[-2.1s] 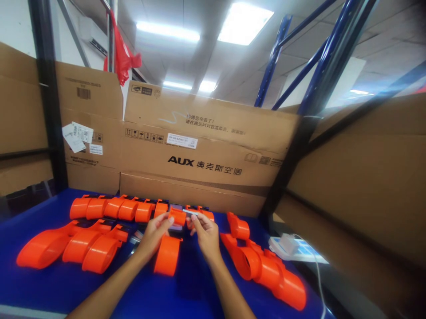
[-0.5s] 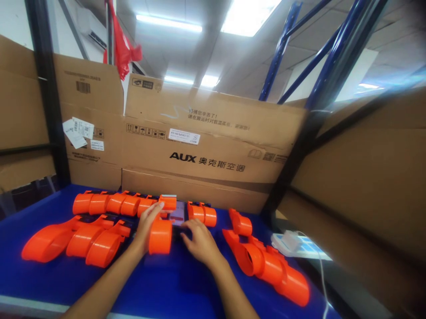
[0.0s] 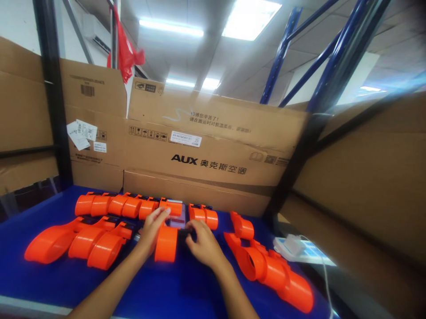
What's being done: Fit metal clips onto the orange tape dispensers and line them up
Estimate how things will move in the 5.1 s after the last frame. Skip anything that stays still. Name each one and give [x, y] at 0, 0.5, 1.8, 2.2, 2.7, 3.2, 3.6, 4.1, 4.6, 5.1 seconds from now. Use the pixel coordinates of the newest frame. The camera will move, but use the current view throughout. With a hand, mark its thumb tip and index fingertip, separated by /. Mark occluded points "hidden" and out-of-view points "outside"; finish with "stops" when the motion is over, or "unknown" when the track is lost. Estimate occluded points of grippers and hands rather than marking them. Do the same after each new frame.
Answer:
orange tape dispenser: [167, 239] [174, 250] [172, 256] [172, 257] [173, 257] [173, 257] [175, 256] [175, 256] [175, 262] [175, 263]
silver metal blade: [175, 201] [180, 209] hidden hidden hidden hidden hidden hidden hidden hidden
black clip: hidden [187, 215] [181, 217] [182, 219] [182, 220] [182, 219] [182, 217] [181, 217] [182, 221] [183, 222]
left hand: [170, 209]/[173, 210] [178, 217]/[178, 213] [180, 224]/[181, 220] [179, 225]/[180, 225] [180, 224]/[181, 224] [181, 224]/[182, 224] [180, 223]/[181, 222] [182, 223]/[180, 213] [185, 227]/[184, 219] [186, 227]/[184, 220]
right hand: [191, 235]/[186, 230] [195, 221]/[194, 211] [209, 219]/[206, 226] [209, 242]/[210, 250] [206, 241]/[206, 237] [201, 246]/[195, 240] [200, 248]/[198, 239] [198, 234]/[196, 229] [202, 225]/[203, 225] [198, 227]/[200, 229]

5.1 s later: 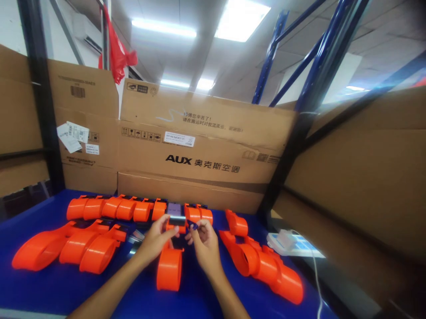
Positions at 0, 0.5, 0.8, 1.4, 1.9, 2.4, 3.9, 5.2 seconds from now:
orange tape dispenser: [170, 262] [169, 264] [168, 265] [167, 267] [169, 270] [169, 274] [181, 273] [188, 244]
dark blue plastic piece: [193, 227] [186, 233] [186, 234] [185, 235] [188, 230] [181, 231] hidden [187, 224]
left hand: [180, 226]/[178, 220] [180, 228]/[179, 220] [180, 229]/[179, 220] [180, 231]/[178, 219] [182, 232]/[182, 216] [186, 236]/[189, 222] [180, 232]/[184, 229] [175, 225]/[174, 214]
right hand: [192, 226]/[195, 228] [186, 232]/[191, 239] [187, 233]/[191, 244] [185, 237]/[191, 247] [199, 229]/[196, 225] [186, 229]/[190, 228] [202, 225]/[202, 225] [196, 228]/[195, 217]

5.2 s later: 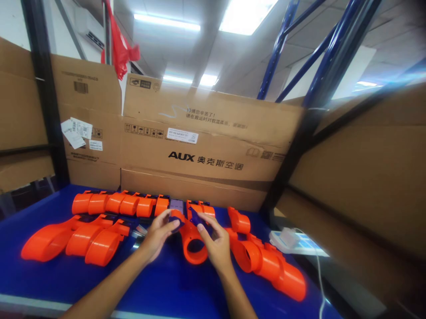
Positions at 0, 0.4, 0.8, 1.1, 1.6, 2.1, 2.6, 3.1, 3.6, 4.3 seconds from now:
orange tape dispenser: [191, 239] [189, 237] [190, 240] [186, 248] [177, 223] [175, 224] [183, 228] [184, 238] [185, 222] [227, 199]
black clip: hidden hidden hidden hidden hidden hidden [175, 231] [166, 209] [164, 200] [225, 187]
dark blue plastic piece: [190, 220] [189, 221] [190, 224] [189, 228] [187, 229] [187, 230] [195, 227] [180, 215] [176, 210] hidden
left hand: [178, 221]/[177, 210] [180, 222]/[178, 209] [180, 224]/[179, 209] [177, 226]/[178, 209] [181, 225]/[178, 210] [180, 225]/[175, 213] [170, 216]/[178, 209] [172, 213]/[171, 222] [163, 206]/[170, 213] [186, 229]/[185, 233]
right hand: [199, 224]/[198, 213] [194, 228]/[193, 216] [193, 228]/[192, 216] [188, 236]/[188, 219] [185, 239]/[188, 216] [184, 240]/[188, 216] [193, 233]/[197, 211] [197, 232]/[193, 214] [190, 233]/[196, 216] [222, 200]/[231, 207]

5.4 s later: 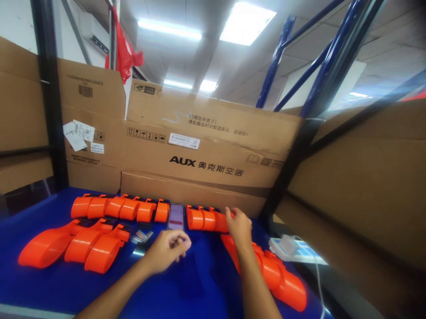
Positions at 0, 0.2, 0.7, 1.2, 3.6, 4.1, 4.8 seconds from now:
orange tape dispenser: hidden [236, 228] [238, 226] [219, 210] hidden hidden [172, 245]
left hand: [190, 243]/[190, 245] [189, 242]/[190, 245] [190, 242]/[189, 246] [182, 227]/[185, 227] unknown
right hand: [227, 208]/[230, 209] [232, 212]/[240, 209] [236, 213]/[243, 216] [225, 203]/[225, 198] [148, 268]/[146, 260] [150, 273]/[149, 268] [198, 217]/[195, 212]

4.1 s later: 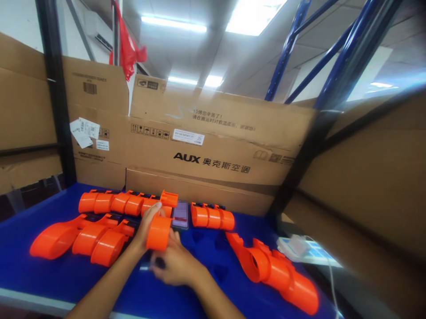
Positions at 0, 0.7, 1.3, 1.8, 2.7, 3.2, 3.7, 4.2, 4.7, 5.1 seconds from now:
orange tape dispenser: hidden [176, 242] [179, 247] [177, 246] [172, 245] [179, 252] [177, 248] [177, 251] [161, 235] [166, 242]
silver metal blade: hidden [197, 213] [201, 211] [200, 212] [198, 214] [196, 214] [192, 212] [184, 212] [172, 201] [178, 207]
right hand: [154, 268]/[154, 264] [202, 214]/[200, 209] [203, 212]/[205, 206] [201, 213]/[203, 208] [199, 216]/[199, 214] [196, 216]/[197, 212] [199, 215]/[197, 214] [193, 218]/[190, 215] [182, 239]/[176, 236] [185, 235]/[182, 237]

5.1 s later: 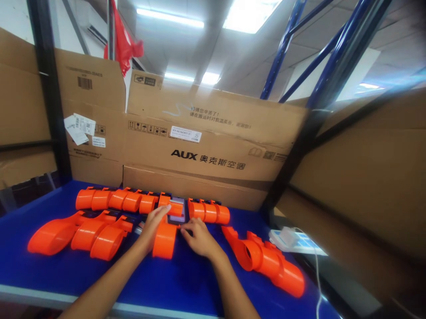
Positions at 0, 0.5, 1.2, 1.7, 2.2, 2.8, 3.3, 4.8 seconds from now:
orange tape dispenser: [165, 236] [169, 241] [175, 244] [179, 248] [174, 250] [172, 246] stops
black clip: [182, 228] [187, 231] [201, 214] [185, 213] [182, 214] [177, 212] stops
left hand: [170, 206]/[168, 213] [174, 209]/[171, 219] [178, 213]/[178, 220] [181, 216]/[182, 216] [180, 220]/[180, 219] [177, 217]/[175, 219] [177, 217]/[175, 218] [179, 215]/[177, 216]
right hand: [183, 229]/[180, 231] [183, 233]/[183, 233] [194, 213]/[194, 213] [188, 219]/[185, 209] [191, 222]/[186, 208] [195, 231]/[199, 229] [188, 235]/[189, 230] [188, 217]/[191, 220]

